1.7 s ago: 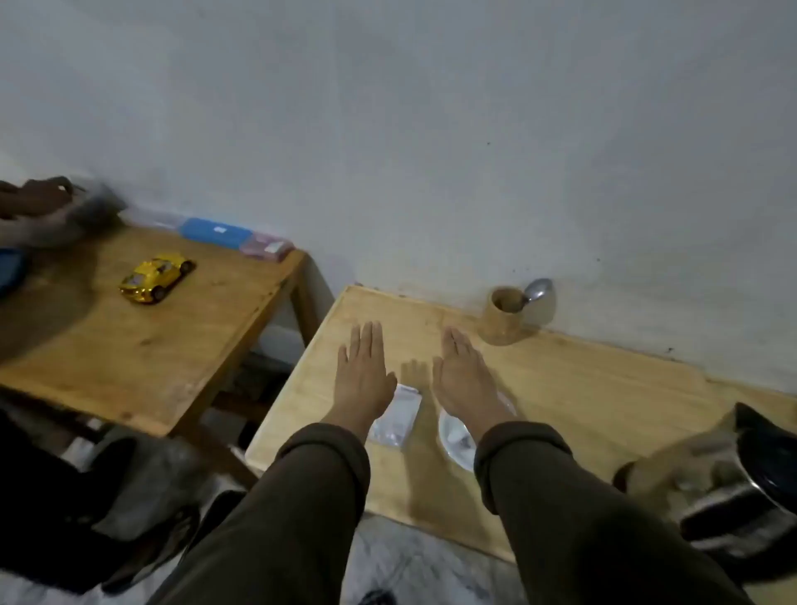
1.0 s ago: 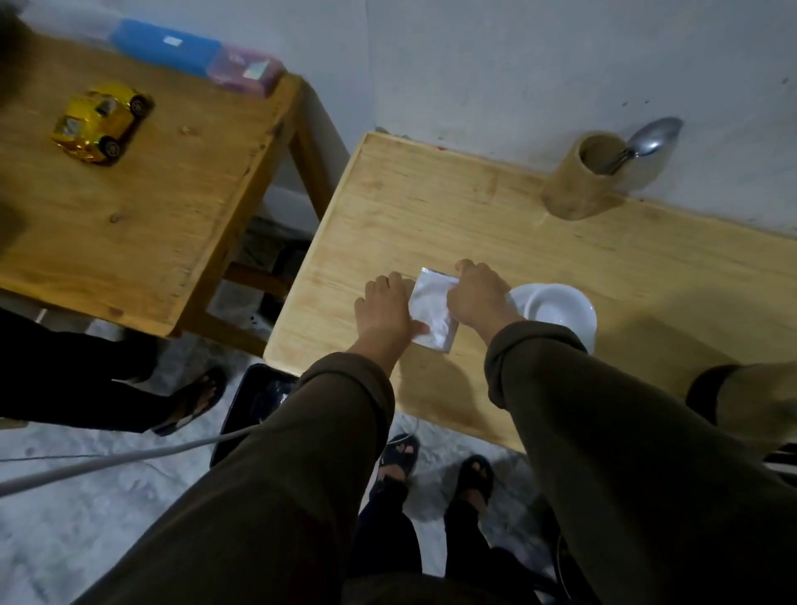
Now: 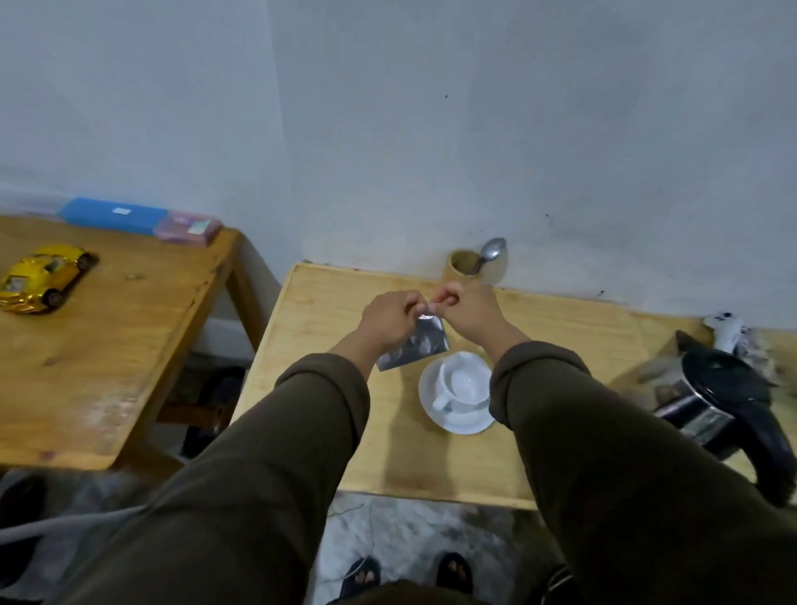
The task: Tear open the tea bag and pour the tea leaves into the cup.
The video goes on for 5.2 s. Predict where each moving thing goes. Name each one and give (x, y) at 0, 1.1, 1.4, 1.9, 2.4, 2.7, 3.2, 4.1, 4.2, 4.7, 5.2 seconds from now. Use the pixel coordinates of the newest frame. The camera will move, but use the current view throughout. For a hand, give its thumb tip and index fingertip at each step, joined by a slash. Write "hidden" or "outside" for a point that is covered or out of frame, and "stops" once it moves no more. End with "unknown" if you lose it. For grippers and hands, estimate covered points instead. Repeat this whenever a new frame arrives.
silver foil tea packet: (416, 341) (458, 350) (442, 357) (460, 386) (465, 379) (469, 371) (471, 355) (473, 359) (473, 359) (466, 373) (420, 373)
left hand: (418, 304)/(421, 317) (443, 318)/(456, 329) (432, 326)/(440, 333) (455, 355)/(443, 364) (452, 361)/(455, 365) (449, 326)/(448, 354) (450, 332)/(454, 356) (449, 331)/(462, 360) (449, 330)/(462, 359) (460, 363)/(462, 365) (403, 387)/(395, 368)
right hand: (427, 309)/(432, 306) (487, 339)/(488, 339) (496, 357)/(496, 356) (499, 391)/(485, 381) (486, 380)/(484, 378) (484, 368)/(482, 371) (490, 365)/(506, 379) (486, 364)/(503, 373) (487, 366)/(502, 376) (486, 374)/(486, 370) (493, 395)/(485, 350)

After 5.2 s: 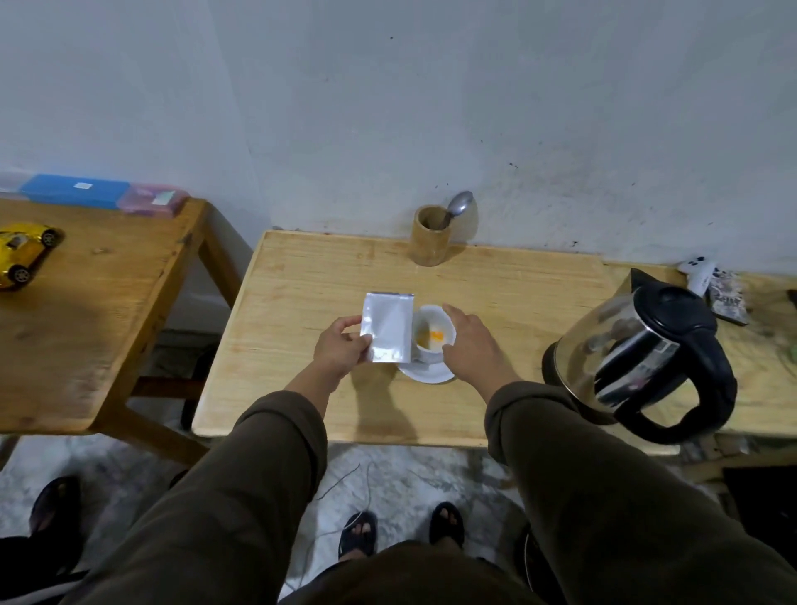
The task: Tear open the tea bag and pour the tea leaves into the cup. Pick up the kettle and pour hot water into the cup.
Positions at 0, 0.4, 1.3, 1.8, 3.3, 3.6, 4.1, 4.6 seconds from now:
silver foil tea packet: (387, 328) (373, 362) stops
steel electric kettle with black handle: (640, 353) (640, 353) (633, 354) (605, 326) (526, 323) stops
left hand: (368, 340)/(362, 324) (360, 368)/(351, 356) (446, 376)/(423, 366) (448, 366)/(428, 356) (408, 356)/(401, 358) stops
right hand: (454, 342)/(447, 300) (446, 368)/(449, 326) (691, 399)/(721, 375) (684, 329)/(679, 314) (516, 269)/(512, 263) stops

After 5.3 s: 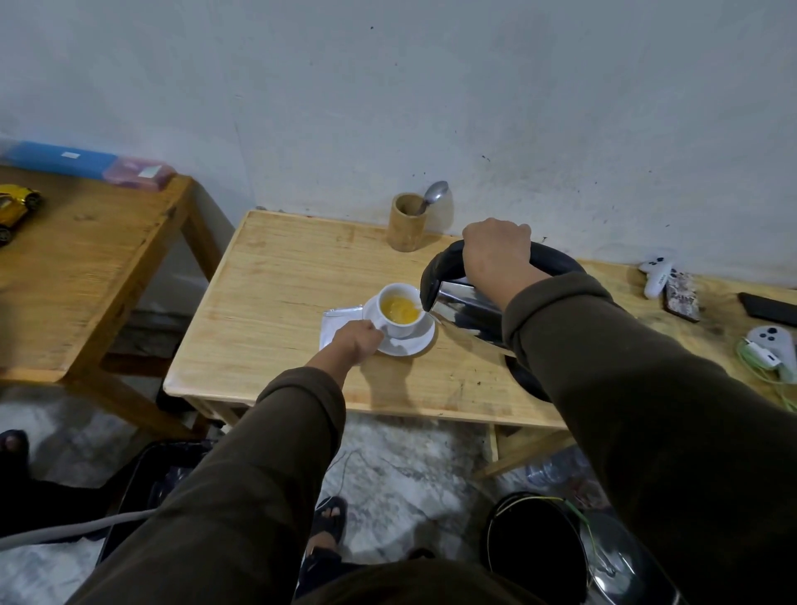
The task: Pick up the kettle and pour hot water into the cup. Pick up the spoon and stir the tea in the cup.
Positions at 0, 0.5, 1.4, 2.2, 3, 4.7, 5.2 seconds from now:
steel electric kettle with black handle: (489, 299) (514, 318) (600, 334) (588, 317) stops
left hand: (375, 329)/(372, 336) (391, 335)/(376, 322) (404, 329)/(383, 317) (395, 342)/(375, 331) (397, 354)/(379, 315) (397, 345)/(373, 304) (384, 332)/(373, 316)
right hand: (477, 244)/(476, 241) (543, 266)/(538, 258) (633, 364)/(641, 353) (597, 376)/(641, 397) (452, 250)/(459, 256) (418, 184)/(420, 176) (438, 188)/(437, 184)

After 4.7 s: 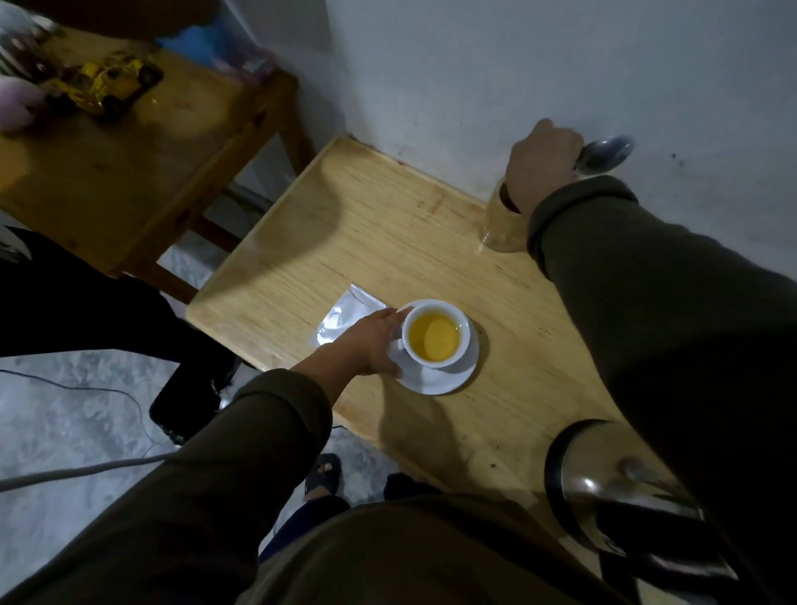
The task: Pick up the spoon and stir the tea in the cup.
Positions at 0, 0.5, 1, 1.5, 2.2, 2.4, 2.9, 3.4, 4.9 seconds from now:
metal spoon: (575, 166) (542, 193) (469, 326) (447, 337) (433, 333) (428, 338) stops
left hand: (407, 380)/(413, 311) (403, 355)/(406, 326) (392, 335)/(407, 333) (399, 340)/(399, 339) (402, 347)/(385, 362) (403, 347)/(386, 359) (400, 345)/(396, 341) (399, 344)/(394, 343) (404, 345)/(395, 332)
right hand: (533, 176)/(545, 162) (542, 208)/(550, 196) (484, 312)/(469, 304) (459, 337)/(455, 326) (445, 328)/(437, 322) (440, 327)/(436, 333) (437, 332)/(431, 334) (432, 331)/(429, 329) (437, 324)/(433, 329)

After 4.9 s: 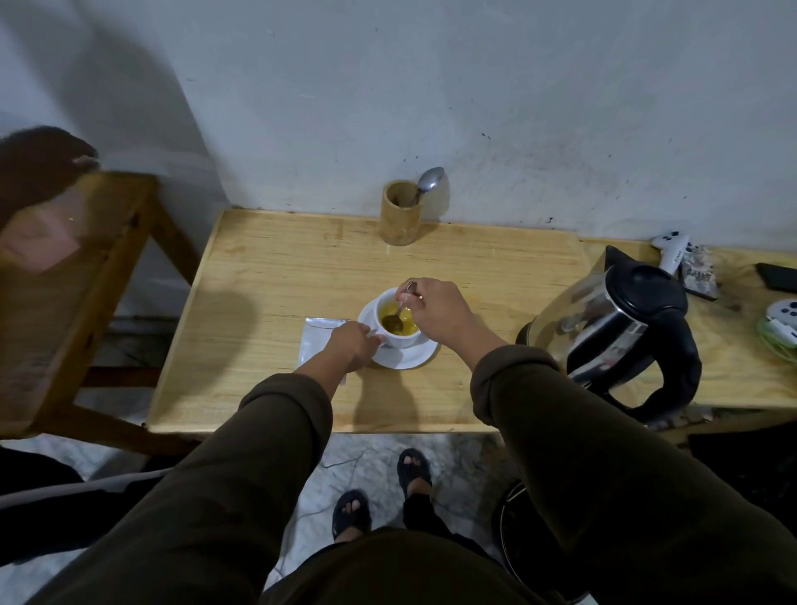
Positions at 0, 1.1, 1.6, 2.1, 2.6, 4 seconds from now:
metal spoon: (401, 309) (411, 311) (407, 318) (425, 346) (430, 360) (458, 351)
left hand: (383, 333)/(366, 333) (385, 334)/(366, 329) (384, 334)/(368, 339) (378, 333)/(368, 342) (382, 333)/(358, 318) (375, 334)/(361, 330)
right hand: (406, 293)/(402, 302) (414, 292)/(410, 300) (411, 311)/(402, 314) (427, 358)/(427, 352) (443, 402)/(440, 388) (456, 366)/(466, 383)

